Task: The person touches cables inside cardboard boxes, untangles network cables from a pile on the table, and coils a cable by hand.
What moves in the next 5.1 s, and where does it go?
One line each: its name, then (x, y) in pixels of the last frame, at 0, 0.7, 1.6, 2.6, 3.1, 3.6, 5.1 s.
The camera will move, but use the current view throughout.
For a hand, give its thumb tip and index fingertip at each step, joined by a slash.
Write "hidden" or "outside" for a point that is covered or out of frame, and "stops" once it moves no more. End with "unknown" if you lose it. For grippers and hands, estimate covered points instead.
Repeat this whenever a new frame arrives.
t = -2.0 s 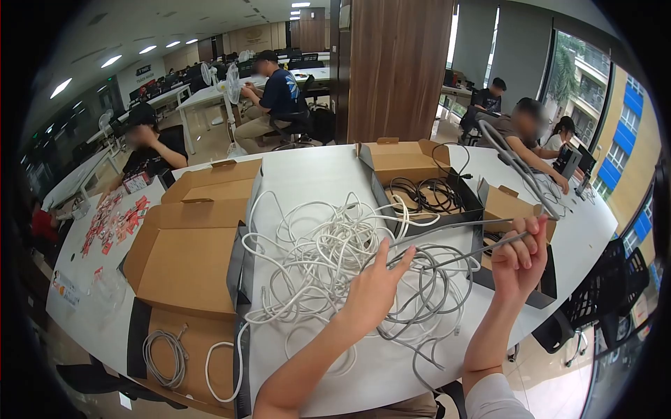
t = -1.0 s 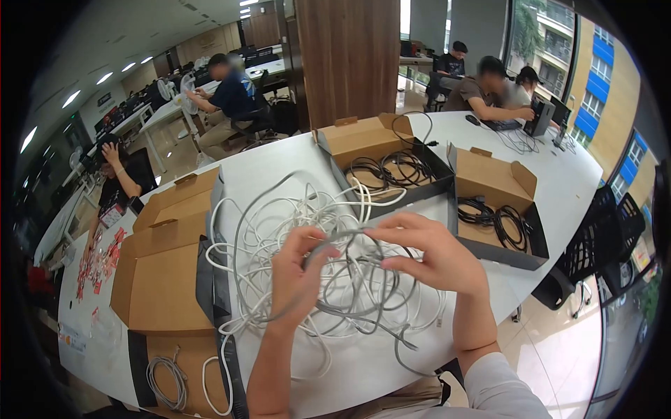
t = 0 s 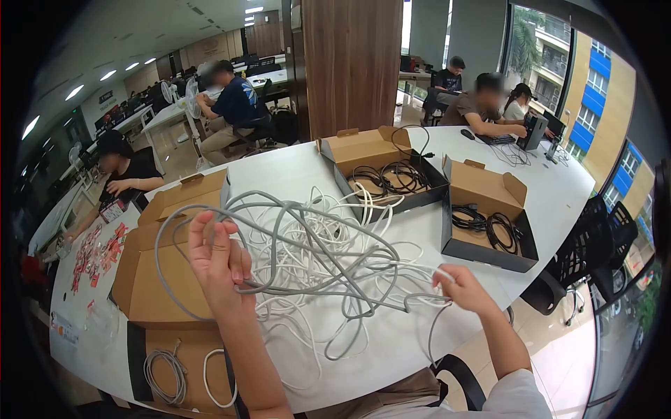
long gray network cable: (288, 251) (247, 251) (228, 259) (108, 192) hidden outside (428, 405)
loosely looped white cable: (417, 281) (430, 271) (413, 287) (414, 302) (393, 297) (409, 292) (409, 292)
left hand: (212, 226)/(208, 214) (155, 240)/(154, 223) (148, 245)/(143, 236) (46, 179)/(43, 179) unknown
right hand: (438, 276)/(436, 285) (469, 252)/(463, 254) (443, 272)/(448, 251) (453, 295)/(447, 289) (442, 298)/(431, 285) outside/(363, 379) (505, 315)/(496, 324)

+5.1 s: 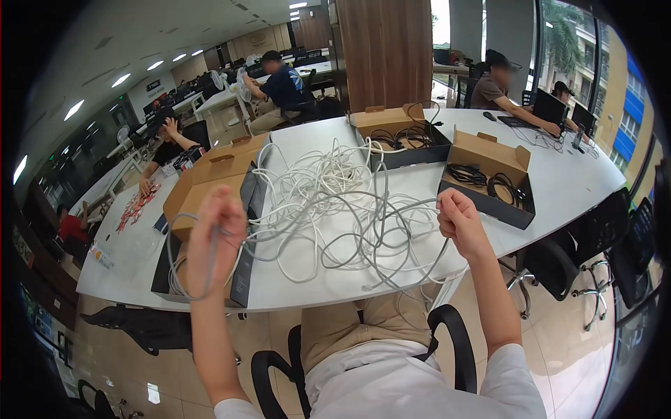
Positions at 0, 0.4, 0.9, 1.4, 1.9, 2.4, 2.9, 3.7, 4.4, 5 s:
long gray network cable: (351, 230) (376, 244) (351, 246) (247, 235) (246, 233) (220, 249) (279, 277) (284, 299) (274, 310) (273, 329)
left hand: (211, 203)/(227, 188) (382, 272)/(372, 219) (277, 219)/(272, 219) (158, 211)/(163, 182) (154, 212)/(156, 193) (114, 243)/(113, 236) (171, 283)/(171, 277) (219, 302)/(223, 296) (148, 288)/(144, 284) (128, 313)/(133, 329)
right hand: (446, 197)/(442, 209) (436, 199)/(419, 212) (451, 255)/(453, 260) (386, 302)/(393, 271) (352, 303)/(347, 274) (386, 308)/(370, 302) (412, 263)/(405, 264) (456, 252)/(456, 258) (393, 293)/(379, 285) (360, 280)/(335, 278)

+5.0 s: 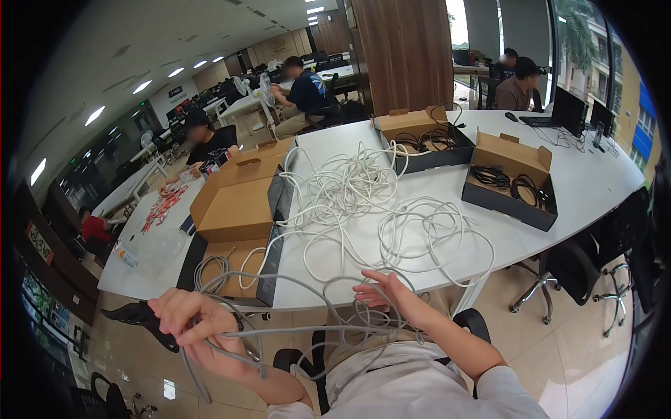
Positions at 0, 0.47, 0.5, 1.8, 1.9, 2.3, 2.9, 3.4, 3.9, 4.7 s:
long gray network cable: (299, 325) (305, 310) (304, 311) (341, 297) (354, 293) (400, 292) (394, 298) (361, 317) (333, 321) (338, 284)
left hand: (156, 306)/(160, 321) (176, 288)/(181, 296) (175, 288)/(179, 295) (244, 309)/(248, 280) (259, 311)/(265, 285) (380, 323)/(369, 293) (260, 281)/(272, 277) (229, 300)/(235, 310) (226, 248)/(229, 241) (272, 257)/(302, 202)
right hand: (385, 279)/(361, 278) (371, 333)/(366, 313) (372, 331)/(369, 315) (496, 209)/(484, 220) (515, 192)/(503, 198) (510, 208)/(490, 209) (600, 200)/(591, 184) (582, 201)/(571, 190) (499, 345)/(474, 343) (324, 305)/(320, 295)

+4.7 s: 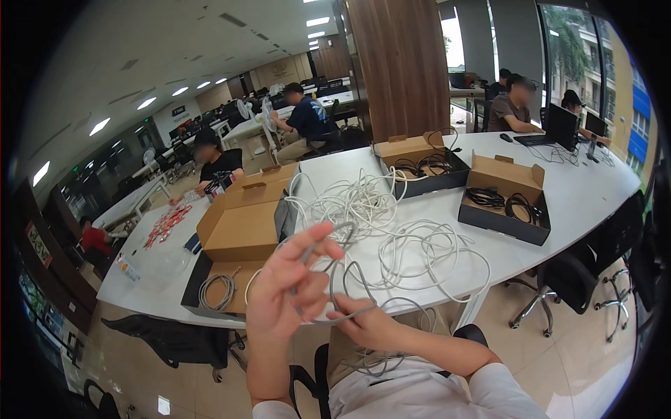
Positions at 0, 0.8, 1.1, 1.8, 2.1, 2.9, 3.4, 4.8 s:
long gray network cable: (346, 293) (396, 290) (394, 287) (431, 274) (543, 320) (501, 252) (388, 185) (392, 142)
left hand: (292, 266)/(317, 221) (358, 282)/(364, 271) (274, 257)/(283, 252) (222, 249)/(233, 234) (194, 221)/(199, 222) (345, 149)/(354, 172) (361, 162)/(368, 174) (353, 150)/(362, 164)
right hand: (332, 315)/(328, 307) (384, 231)/(362, 230) (400, 269)/(387, 256) (585, 242)/(574, 225) (588, 286)/(583, 280) (506, 268)/(496, 279) (394, 209)/(393, 194) (390, 182)/(394, 174)

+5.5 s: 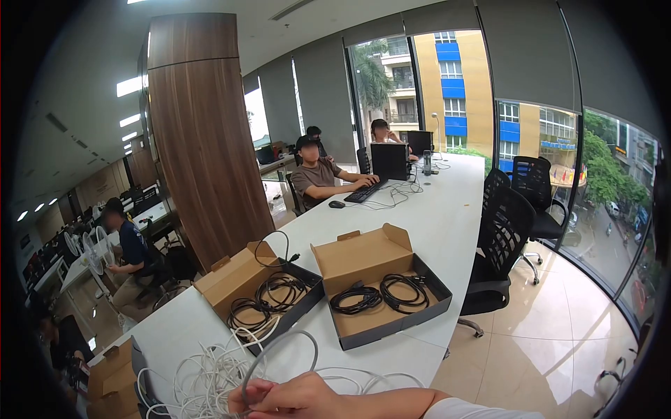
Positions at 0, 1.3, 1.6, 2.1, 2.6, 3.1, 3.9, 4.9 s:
long gray network cable: (275, 367) (122, 382) (139, 387) (191, 393) (245, 382) (269, 384) (275, 387) (273, 395)
left hand: (238, 412)/(246, 393) outside outside outside/(144, 418) (210, 408)/(225, 403) (232, 390)/(246, 391) (246, 385)/(261, 388) (219, 394)/(243, 401)
right hand: (257, 416)/(266, 413) outside/(296, 418) (298, 399)/(313, 391) (302, 327)/(277, 334) (284, 351)/(265, 331) (269, 369)/(255, 348) (264, 387)/(252, 375) (268, 373)/(264, 366)

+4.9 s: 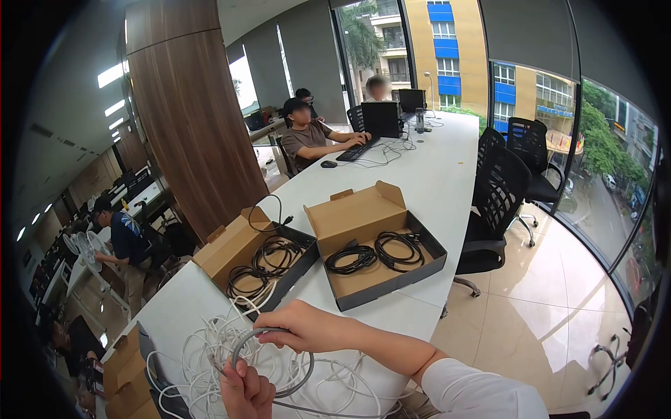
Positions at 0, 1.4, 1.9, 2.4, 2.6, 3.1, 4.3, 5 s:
long gray network cable: (270, 363) (250, 360) (256, 361) (250, 363) (221, 360) (159, 376) (143, 403) (146, 398)
loosely looped white cable: (341, 385) (341, 385) (341, 385) (341, 385) (341, 385) (341, 385) (342, 379) (320, 358)
left hand: (218, 367)/(242, 372) (204, 368)/(218, 373) (216, 374)/(233, 381) (213, 378)/(230, 391) (188, 376)/(199, 392) (136, 396)/(144, 404) outside outside/(120, 416)
right hand: (263, 341)/(259, 334) (269, 338)/(248, 318) (265, 332)/(242, 315) (260, 338)/(236, 317) (255, 360)/(240, 306) outside (385, 412)/(379, 402) (344, 378)/(338, 373)

